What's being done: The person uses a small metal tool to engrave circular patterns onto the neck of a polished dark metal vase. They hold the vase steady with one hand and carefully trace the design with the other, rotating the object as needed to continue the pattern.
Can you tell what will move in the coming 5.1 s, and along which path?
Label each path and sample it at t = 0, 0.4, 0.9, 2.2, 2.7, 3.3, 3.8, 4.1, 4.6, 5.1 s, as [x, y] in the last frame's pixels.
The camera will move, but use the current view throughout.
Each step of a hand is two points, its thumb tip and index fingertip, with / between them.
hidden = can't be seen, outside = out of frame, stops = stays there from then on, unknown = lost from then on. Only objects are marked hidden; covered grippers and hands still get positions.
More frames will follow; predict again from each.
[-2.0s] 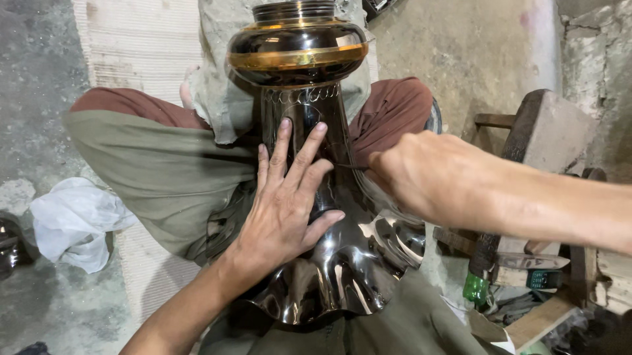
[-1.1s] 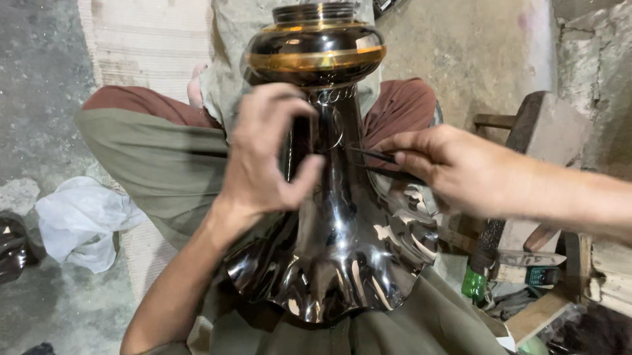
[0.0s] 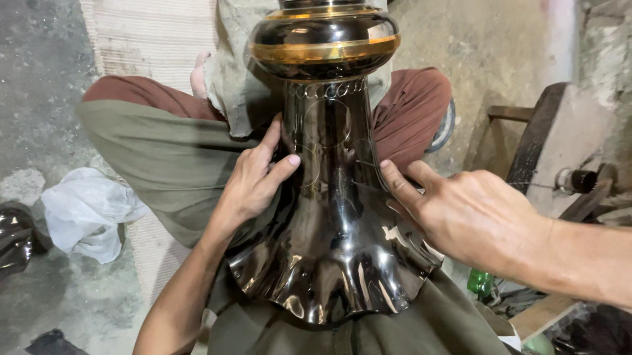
dark polished metal vase with gold band and ruffled rim: [329, 173] [318, 173] [310, 172] [313, 164] [316, 170] stops
dark metal divider compass: [385, 177] [377, 167] [396, 165] hidden hidden [412, 170] [409, 167] [408, 163] stops
left hand: [296, 159]/[280, 111] [284, 162]/[268, 116] [265, 171]/[249, 133] [272, 161]/[268, 136] [297, 190]/[290, 124] [345, 221]/[352, 177] [346, 211]/[357, 166] stops
right hand: [465, 195]/[380, 158] [413, 154]/[368, 150] [411, 184]/[394, 151] [379, 294]/[369, 287] [311, 323]/[284, 306] [409, 184]/[417, 150] [404, 182]/[410, 154] [408, 182]/[409, 151] [406, 179]/[409, 150] [405, 176]/[411, 145]

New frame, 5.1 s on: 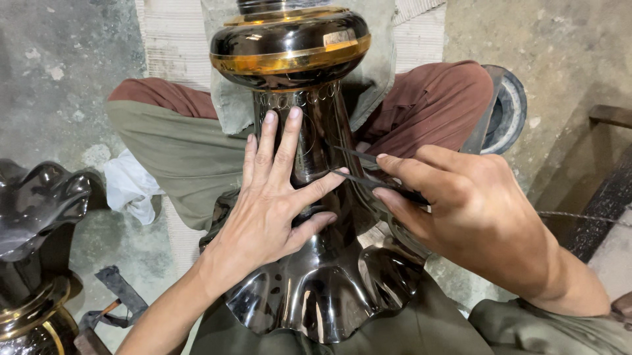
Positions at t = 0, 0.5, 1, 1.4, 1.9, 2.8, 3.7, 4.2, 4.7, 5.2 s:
dark metal divider compass: [385, 178] [352, 168] [382, 178] [381, 177] [382, 182] [347, 170] [388, 170] [388, 173] [389, 178] [386, 179]
right hand: [377, 197]/[387, 161] [379, 190]/[361, 165] [375, 197]/[389, 161] [376, 198]/[390, 163] [381, 205]/[386, 170] [393, 196]/[344, 168] [383, 194]/[373, 148] [382, 192]/[383, 153] [383, 199]/[381, 157] [382, 201]/[380, 158]

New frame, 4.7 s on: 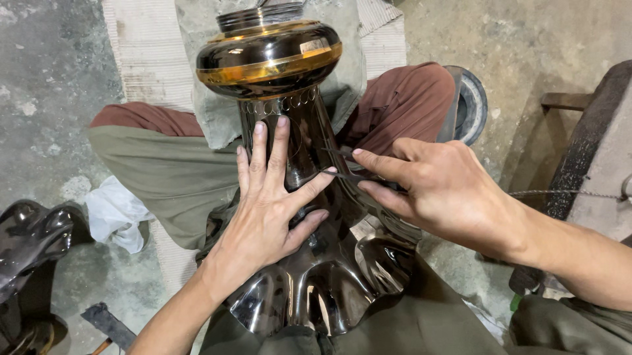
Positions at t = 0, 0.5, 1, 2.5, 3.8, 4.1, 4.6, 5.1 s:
dark polished metal vase with gold band and ruffled rim: [293, 177] [295, 178] [295, 177] [305, 176] [316, 174] [311, 179] [304, 179] [304, 183]
dark metal divider compass: [369, 172] [367, 173] [358, 168] [405, 187] [374, 184] [372, 183] [356, 165] [449, 211]
left hand: [326, 214]/[334, 174] [326, 218]/[337, 175] [327, 217]/[335, 174] [376, 196]/[361, 160] [277, 163]/[261, 111] [273, 168]/[257, 112] [264, 170]/[248, 125] [203, 251]/[221, 223]
right hand: [367, 192]/[360, 153] [366, 193]/[359, 154] [378, 189]/[360, 156] [371, 160]/[399, 192] [453, 167]/[381, 163] [477, 182]/[384, 171] [396, 175]/[349, 158] [434, 233]/[434, 204]

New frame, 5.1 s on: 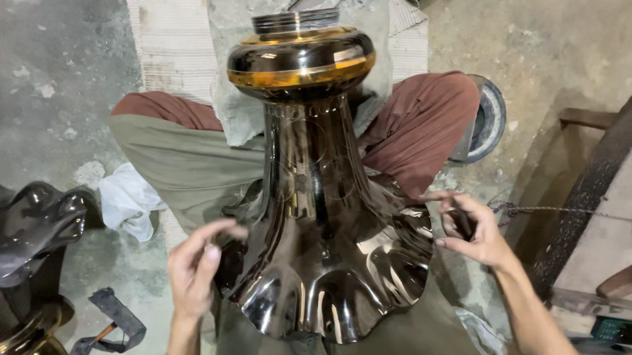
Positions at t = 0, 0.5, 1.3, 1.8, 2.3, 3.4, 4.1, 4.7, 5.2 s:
dark polished metal vase with gold band and ruffled rim: [314, 182] [306, 175] [307, 179] [302, 177] [311, 178] [312, 180] [311, 179] [313, 179] [319, 176]
dark metal divider compass: [458, 221] [434, 281] [306, 318] [210, 346] [396, 189] [355, 175] [377, 180] [356, 169] [350, 167]
left hand: [215, 246]/[233, 219] [173, 259]/[211, 237] [189, 180]/[236, 170] [250, 174]/[257, 152] [327, 236]/[332, 195] [336, 226]/[343, 181] [336, 228]/[345, 183] [336, 226]/[345, 181] [346, 222]/[359, 171]
right hand: [441, 241]/[444, 213] [417, 262]/[423, 259] [279, 346]/[298, 336] [243, 326]/[235, 311] [384, 203]/[396, 157] [373, 199]/[362, 167] [374, 198]/[372, 157] [401, 189]/[368, 159] [389, 177]/[341, 160]

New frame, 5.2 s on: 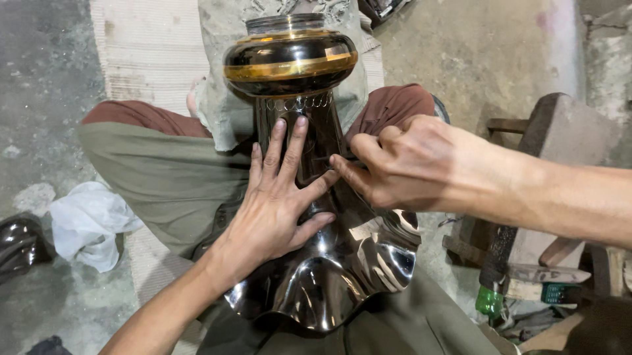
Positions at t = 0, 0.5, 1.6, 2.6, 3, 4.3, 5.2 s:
dark metal divider compass: [336, 164] [381, 164] [379, 161] [374, 177] [370, 184] [408, 203] [386, 279]
left hand: [332, 220]/[343, 169] [340, 225]/[342, 170] [360, 171]/[352, 166] [303, 177]/[271, 123] [295, 185]/[266, 132] [205, 267]/[214, 236] [179, 171]/[205, 167]
right hand: [372, 169]/[327, 158] [411, 189]/[375, 150] [368, 162]/[358, 154] [435, 180]/[369, 170] [458, 193]/[370, 168] [382, 210]/[400, 202] [364, 293]/[373, 267]

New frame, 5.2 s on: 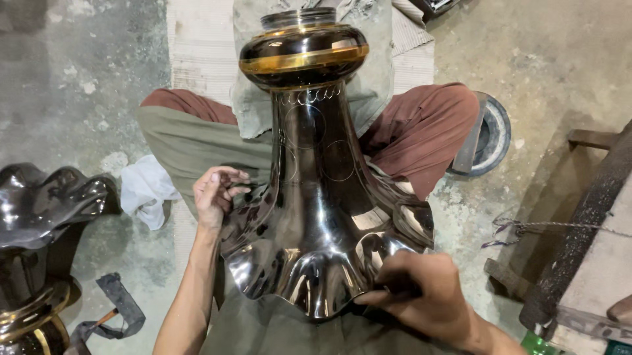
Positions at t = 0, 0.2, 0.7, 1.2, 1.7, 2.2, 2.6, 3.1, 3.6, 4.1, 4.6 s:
dark metal divider compass: [395, 288] [467, 242] [454, 220] [488, 172] [386, 233] [390, 179] [401, 183] [393, 206] [399, 212] [421, 178] [402, 151]
left hand: [217, 154]/[241, 152] [227, 162]/[239, 153] [226, 140]/[229, 134] [278, 164]/[272, 155] [359, 200]/[359, 182] [373, 203]/[370, 208] [387, 209]/[374, 227] [388, 229]/[386, 235] [364, 223]/[360, 214] [364, 208]/[343, 165] [347, 187]/[302, 89]
right hand: [370, 297]/[383, 273] [440, 234]/[451, 223] [437, 210]/[455, 219] [484, 167]/[491, 148] [409, 226]/[387, 215] [378, 195]/[373, 187] [398, 210]/[381, 209] [393, 218]/[391, 222] [418, 187]/[412, 189] [423, 168]/[419, 131] [404, 131]/[384, 114]

